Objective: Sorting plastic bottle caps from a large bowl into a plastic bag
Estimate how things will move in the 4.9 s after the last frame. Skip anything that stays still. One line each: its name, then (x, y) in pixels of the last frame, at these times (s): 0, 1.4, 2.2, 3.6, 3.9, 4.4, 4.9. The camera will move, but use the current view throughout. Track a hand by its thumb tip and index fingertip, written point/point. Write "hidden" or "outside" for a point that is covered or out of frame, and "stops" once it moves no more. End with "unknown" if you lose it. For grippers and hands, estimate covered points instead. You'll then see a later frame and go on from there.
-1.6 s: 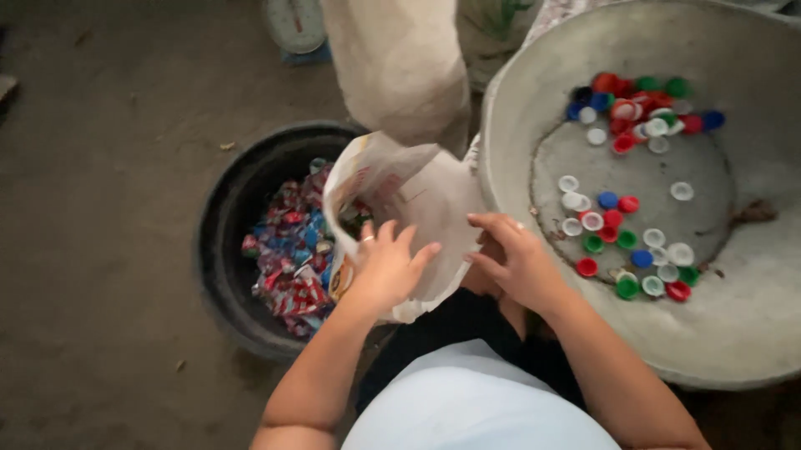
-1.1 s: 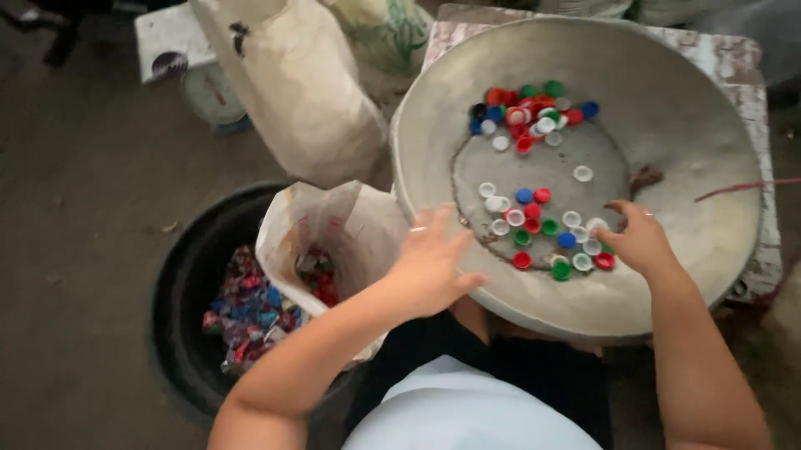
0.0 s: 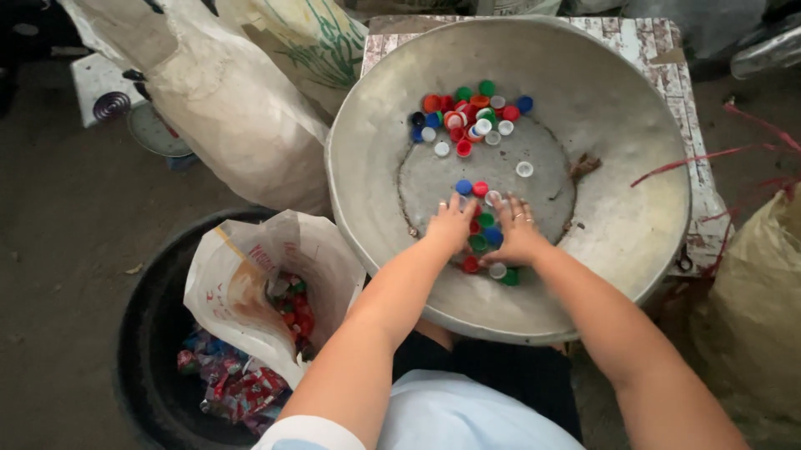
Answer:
handful of red and white bottle caps: (468, 219) hidden (462, 243) (469, 223) (449, 212) (330, 260) (260, 283)
handful of green, red and white bottle caps: (497, 221) (528, 234) (527, 242) (519, 236) (507, 216) (346, 259) (317, 274)
left hand: (467, 235)/(474, 199) (476, 225)/(485, 220) (459, 244)/(464, 235) (472, 236)/(470, 224) (462, 219)/(456, 204) (338, 257)/(330, 245) (266, 282)/(253, 269)
right hand: (482, 265)/(493, 194) (528, 246)/(532, 235) (522, 252)/(522, 239) (509, 243)/(509, 229) (513, 197)/(515, 189) (365, 237)/(364, 221) (327, 254)/(332, 240)

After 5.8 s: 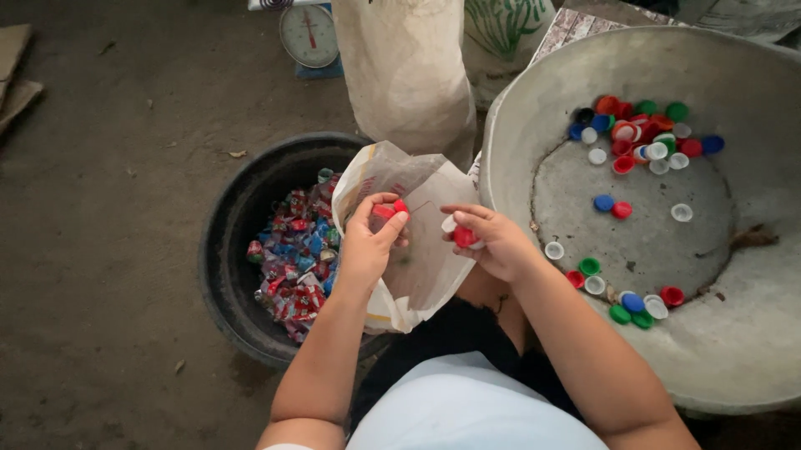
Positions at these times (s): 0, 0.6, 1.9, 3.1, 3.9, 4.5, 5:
handful of red and white bottle caps: (390, 212) (392, 213) (396, 219) (400, 220) (418, 231) (398, 228) (419, 252)
handful of green, red and white bottle caps: (462, 233) (455, 248) (470, 236) (473, 234) hidden hidden hidden
left hand: (404, 212)/(395, 196) (406, 213)/(398, 198) (411, 221)/(402, 204) (414, 222)/(405, 205) (429, 232)/(425, 210) (379, 200)/(409, 197) (422, 226)/(435, 244)
right hand: (455, 214)/(447, 207) (436, 237)/(434, 223) (467, 216)/(442, 211) (467, 225)/(455, 217) (432, 249)/(422, 216) (449, 210)/(441, 205) (427, 255)/(416, 217)

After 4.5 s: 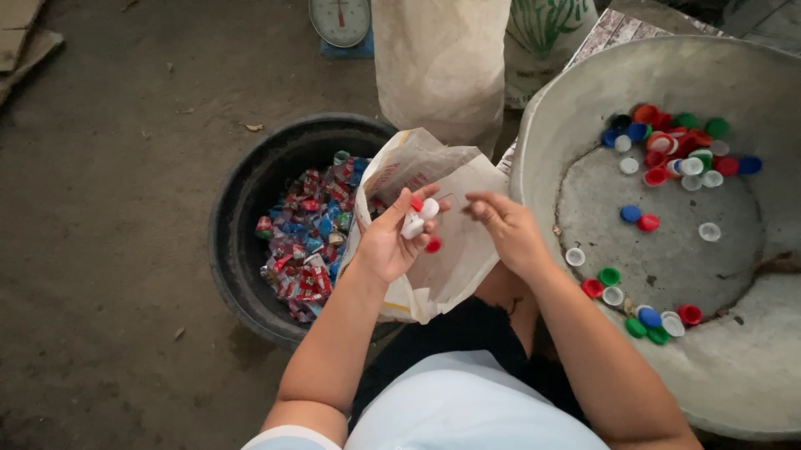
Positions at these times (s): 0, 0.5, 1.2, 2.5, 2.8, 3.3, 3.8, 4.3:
handful of red and white bottle caps: (419, 216) (440, 242) (422, 223) (435, 216) (433, 219) (416, 211) (433, 230) (416, 233)
left hand: (403, 185)/(432, 186) (446, 216)/(456, 235) (420, 201)/(434, 198) (423, 219)/(434, 192) (423, 213)/(430, 195) (420, 209)/(413, 192) (435, 238)/(433, 224) (411, 227)/(413, 225)
right hand: (473, 202)/(463, 196) (448, 246)/(441, 207) (456, 225)/(450, 196) (431, 239)/(444, 207) (439, 240)/(443, 209) (452, 235)/(464, 206) (441, 242)/(439, 222) (460, 242)/(450, 225)

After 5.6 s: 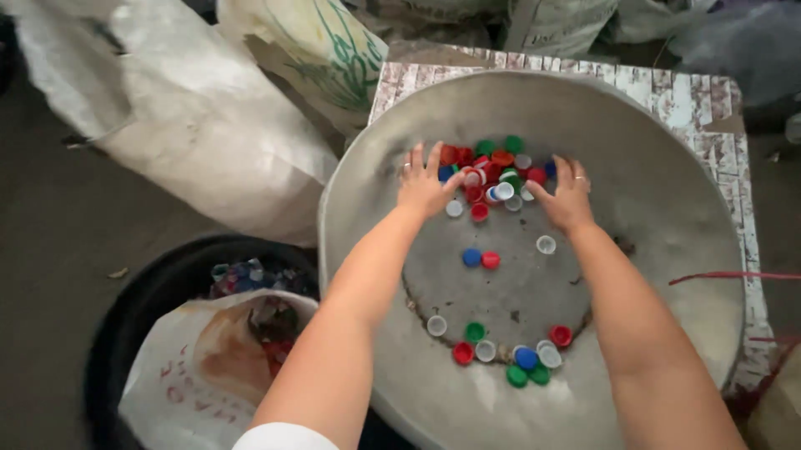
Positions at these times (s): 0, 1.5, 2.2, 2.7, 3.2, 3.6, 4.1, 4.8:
handful of orange, blue, red and black bottle caps: (456, 166) (462, 299) (458, 302) (444, 340) (345, 423) (231, 442) (190, 446) (189, 437)
handful of red, green, blue and black bottle caps: (532, 175) (507, 305) (510, 310) (555, 323) (541, 324) (378, 323) (321, 315) (318, 321)
left hand: (463, 176)/(437, 145) (478, 314)/(465, 253) (462, 292)/(465, 283) (462, 293)/(463, 281) (359, 338)/(364, 323) (251, 360)/(260, 347) (220, 363)/(230, 348) (225, 357)/(232, 344)
right hand: (527, 183)/(555, 156) (488, 338)/(499, 269) (515, 319)/(506, 299) (562, 305)/(553, 289) (550, 308)/(540, 288) (380, 313)/(372, 287) (317, 305)/(314, 283) (309, 309)/(307, 286)

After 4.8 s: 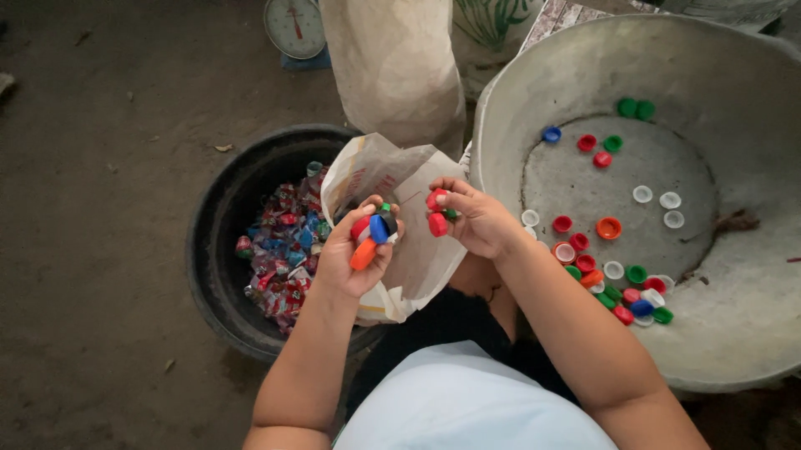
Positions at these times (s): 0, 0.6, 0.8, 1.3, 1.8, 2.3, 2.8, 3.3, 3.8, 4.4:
handful of orange, blue, red and black bottle caps: (373, 234) (377, 234) (377, 235) (380, 233) (379, 232) (378, 231) (397, 224) (425, 235) (435, 237) (433, 242)
handful of red, green, blue and black bottle caps: (441, 211) (442, 215) (439, 223) (448, 226) (433, 220) hidden hidden hidden hidden hidden
left hand: (368, 208)/(377, 199) (374, 209)/(381, 202) (375, 209)/(381, 201) (375, 210)/(382, 204) (374, 208)/(381, 202) (374, 208)/(379, 202) (384, 199)/(386, 191) (401, 208)/(410, 202) (371, 226)/(386, 193) (421, 237)/(421, 219)
right hand: (436, 198)/(434, 182) (436, 194)/(434, 201) (429, 205)/(434, 217) (434, 210)/(427, 205) (422, 232)/(415, 202) (419, 235)/(418, 188) (420, 211)/(417, 180) (434, 201)/(419, 214) (422, 219)/(423, 214) (423, 231)/(411, 228)

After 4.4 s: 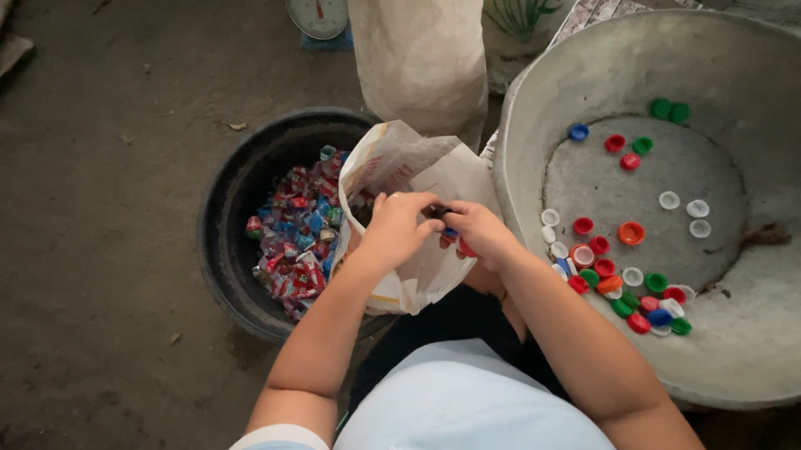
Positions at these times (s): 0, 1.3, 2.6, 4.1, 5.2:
left hand: (440, 225)/(441, 207) (444, 246)/(440, 225) (445, 254)/(437, 223) (451, 230)/(457, 218) (445, 239)/(450, 216)
right hand: (441, 219)/(430, 216) (437, 190)/(428, 220) (453, 182)/(438, 223) stops

